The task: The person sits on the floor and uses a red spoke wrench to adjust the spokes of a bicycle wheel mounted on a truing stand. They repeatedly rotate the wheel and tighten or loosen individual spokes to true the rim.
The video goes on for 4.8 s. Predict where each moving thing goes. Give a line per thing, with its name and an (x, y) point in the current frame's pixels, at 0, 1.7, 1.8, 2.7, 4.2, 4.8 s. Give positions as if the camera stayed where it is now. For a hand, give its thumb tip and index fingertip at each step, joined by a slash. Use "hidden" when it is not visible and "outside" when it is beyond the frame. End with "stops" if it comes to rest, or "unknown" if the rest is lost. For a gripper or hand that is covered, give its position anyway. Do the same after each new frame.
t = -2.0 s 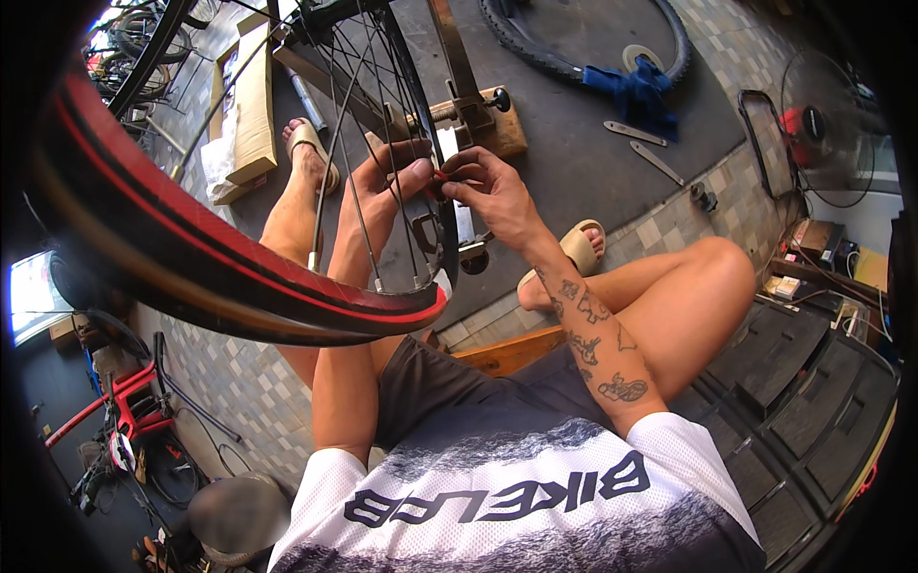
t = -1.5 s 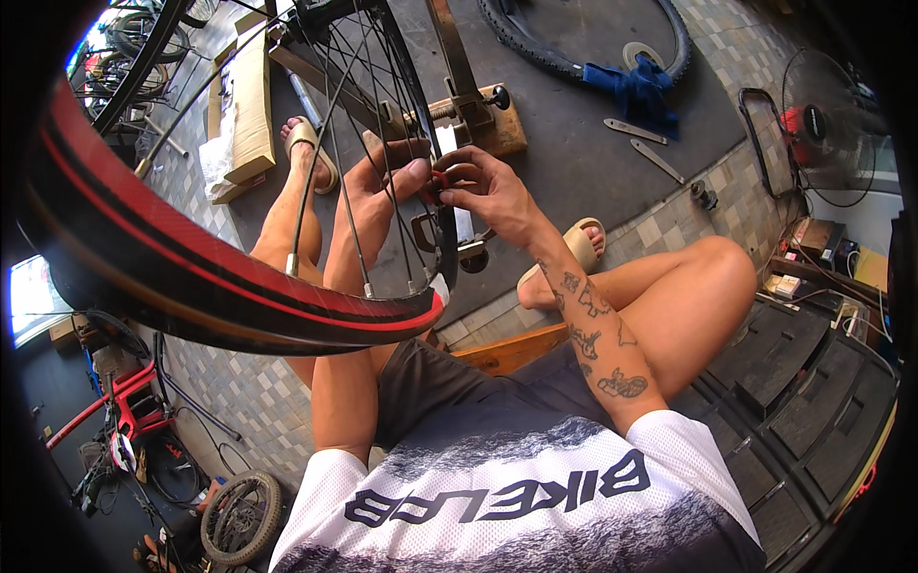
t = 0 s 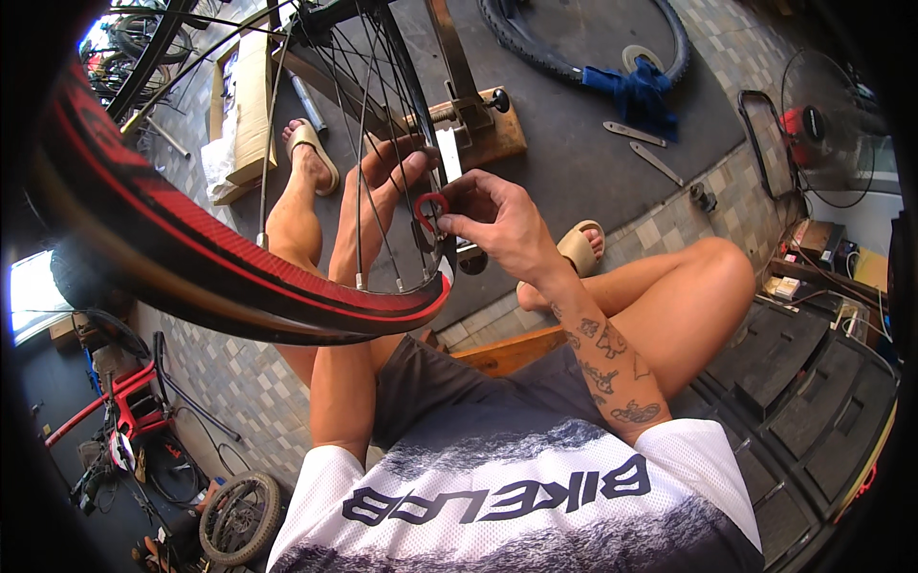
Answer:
black and red spoked bicycle wheel without tire: (265, 160) outside outside outside (480, 53) (504, 53)
red spoke wrench: (430, 211) (496, 164) (497, 166) (484, 168) (471, 168) (468, 181)
left hand: (417, 157)/(425, 146) (448, 162)/(444, 137) (446, 159)/(443, 135) (442, 150)/(434, 137) (439, 154)/(439, 143) (432, 157)/(439, 143)
right hand: (441, 222)/(442, 205) (498, 170)/(500, 155) (497, 169)/(500, 155) (488, 181)/(487, 163) (477, 182)/(480, 167) (466, 189)/(471, 184)

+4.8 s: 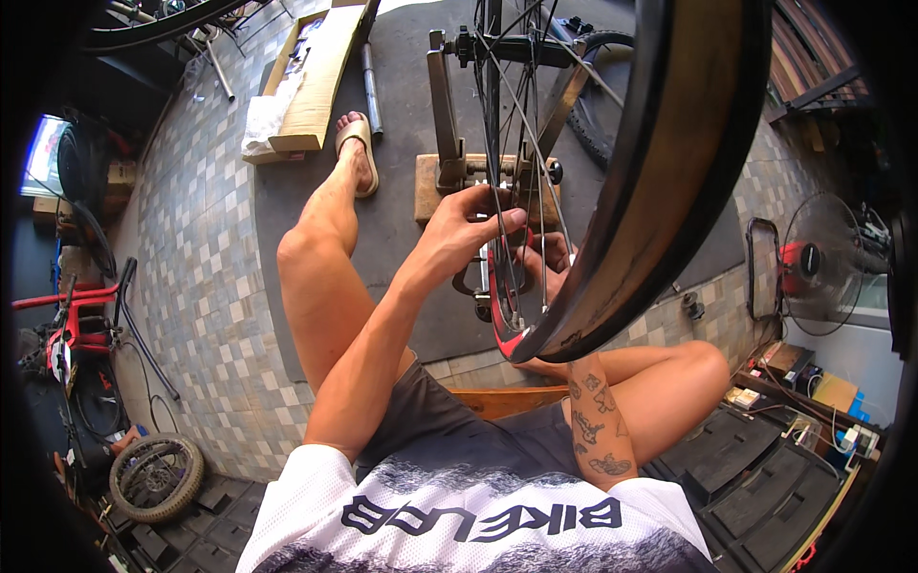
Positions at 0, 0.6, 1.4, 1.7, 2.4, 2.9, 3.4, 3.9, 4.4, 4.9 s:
black and red spoked bicycle wheel without tire: (610, 150) (564, 61) (566, 56) (566, 57) (569, 55) (570, 55) (567, 56) (578, 132) (390, 108) (374, 112)
red spoke wrench: (522, 239) (509, 247) (511, 242) (521, 242) hidden hidden (515, 249) (505, 248) (495, 247) (499, 254)
left hand: (523, 212)/(521, 200) (514, 230)/(501, 216) (512, 209)/(490, 208) (527, 221)/(514, 203) (532, 232)/(516, 215) (532, 234)/(515, 216) (492, 208)/(510, 221) (506, 238)/(509, 217) (497, 227)/(499, 211) (497, 249)/(498, 245)
right hand: (520, 246)/(523, 242) (512, 265)/(512, 241) (521, 250)/(521, 234) (529, 242)/(528, 228) (522, 254)/(523, 245) (515, 253)/(519, 239) (511, 260)/(507, 239) (511, 265)/(518, 253) (496, 263)/(501, 251) (499, 259)/(490, 236)

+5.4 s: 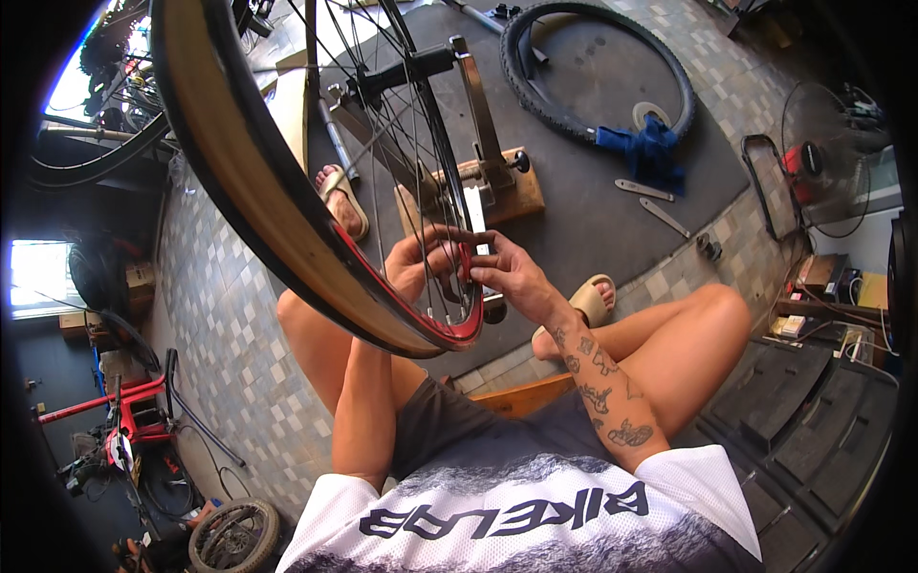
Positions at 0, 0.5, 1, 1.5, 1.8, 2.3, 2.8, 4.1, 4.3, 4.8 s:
black and red spoked bicycle wheel without tire: (318, 165) (389, 87) (419, 68) (419, 68) (419, 68) (419, 68) (431, 61) (297, 181) (414, 172) (575, 123)
red spoke wrench: (466, 261) hidden hidden hidden hidden hidden hidden (508, 217) (513, 220) (490, 243)
left hand: (458, 251)/(463, 250) (467, 238)/(462, 241) (184, 11)/(161, 9) (136, 83)/(129, 94) (172, 101)/(163, 98) outside unknown
right hand: (474, 269)/(465, 243) (472, 271)/(478, 246) (485, 257)/(477, 239) (486, 251)/(477, 234) (487, 257)/(480, 243) (483, 270)/(475, 248) (486, 270)/(475, 250) (507, 230)/(508, 224) (513, 231)/(514, 226) (496, 247)/(495, 239)

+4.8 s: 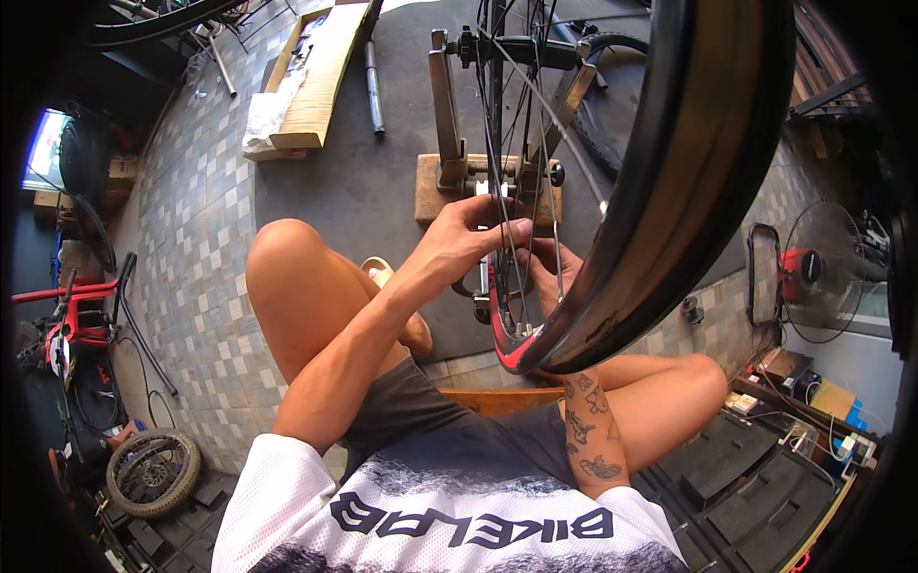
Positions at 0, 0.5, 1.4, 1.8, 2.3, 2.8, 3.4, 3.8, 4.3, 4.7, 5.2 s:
black and red spoked bicycle wheel without tire: (624, 160) (626, 166) (627, 169) (615, 168) (598, 168) (599, 170) (617, 172) (618, 171) (607, 170) (612, 172) (621, 182)
red spoke wrench: (516, 246) (507, 259) (504, 252) (514, 258) (503, 247) (532, 235) (564, 222) (555, 230) (549, 230) (543, 235) (501, 254)
left hand: (529, 224)/(526, 217) (532, 227)/(521, 228) (509, 250)/(511, 236) (521, 245)/(504, 237) (498, 245)/(513, 238) (525, 244)/(512, 240) (521, 222)/(513, 200) (512, 199)/(501, 177) (512, 201)/(509, 191) (523, 212)/(519, 191) (526, 224)/(522, 210)
right hand: (522, 253)/(522, 244) (507, 261)/(508, 252) (508, 256)/(502, 235) (508, 255)/(511, 241) (505, 254)/(505, 239) (511, 259)/(507, 245) (562, 232)/(566, 221) (553, 240)/(557, 228) (551, 246)/(554, 233) (543, 246)/(546, 234) (512, 255)/(513, 245)

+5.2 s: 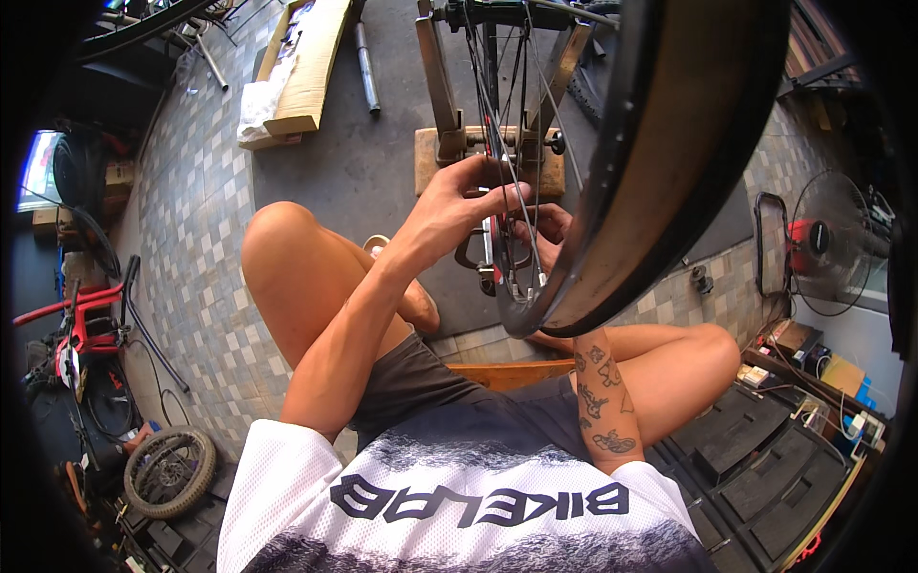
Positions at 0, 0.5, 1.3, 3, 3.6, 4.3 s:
black and red spoked bicycle wheel without tire: (624, 148) (619, 145) (604, 144) (563, 128) (382, 88) (375, 83)
red spoke wrench: (503, 223) (508, 222) (501, 230) hidden (529, 200) (501, 206)
left hand: (527, 188)/(523, 176) (500, 197)/(515, 202) (521, 211)/(509, 206) (503, 166)/(501, 157) (508, 186)/(511, 168) (513, 190)/(511, 180)
right hand: (515, 224)/(516, 213) (510, 227)/(510, 201) (508, 228)/(515, 207) (551, 216)/(546, 206) (531, 209)/(529, 204) (503, 213)/(498, 203)

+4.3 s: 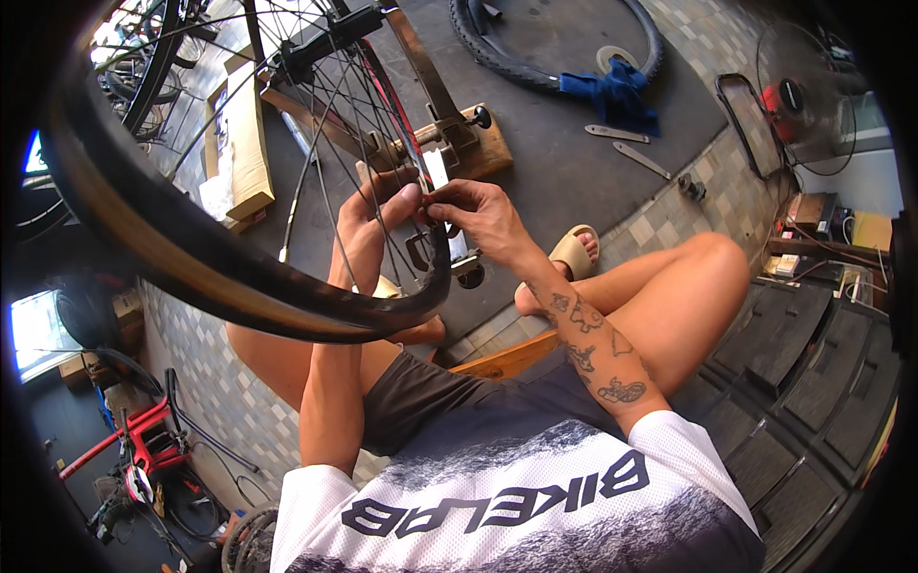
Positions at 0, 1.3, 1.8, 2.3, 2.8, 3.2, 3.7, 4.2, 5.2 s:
black and red spoked bicycle wheel without tire: (258, 160) (487, 114) (497, 112) (507, 107) (515, 102) (504, 106) (509, 105) (504, 109) (502, 113)
red spoke wrench: (429, 205) hidden (444, 216) (447, 212) (440, 225) (432, 225) (436, 215) (451, 199) (478, 171)
left hand: (413, 190)/(418, 179) (427, 183)/(426, 177) (424, 183)/(428, 177) (428, 182)/(427, 163) (428, 181)/(428, 165) (416, 183)/(425, 164) (430, 183)/(428, 164) (388, 159)/(398, 162) (423, 182)/(408, 170)
right hand: (431, 210)/(426, 203) (433, 205)/(445, 190) (432, 216)/(443, 190) (445, 222)/(445, 191) (433, 229)/(437, 201) (425, 231)/(433, 205) (431, 225)/(441, 210) (503, 157)/(497, 158) (504, 164)/(491, 167)

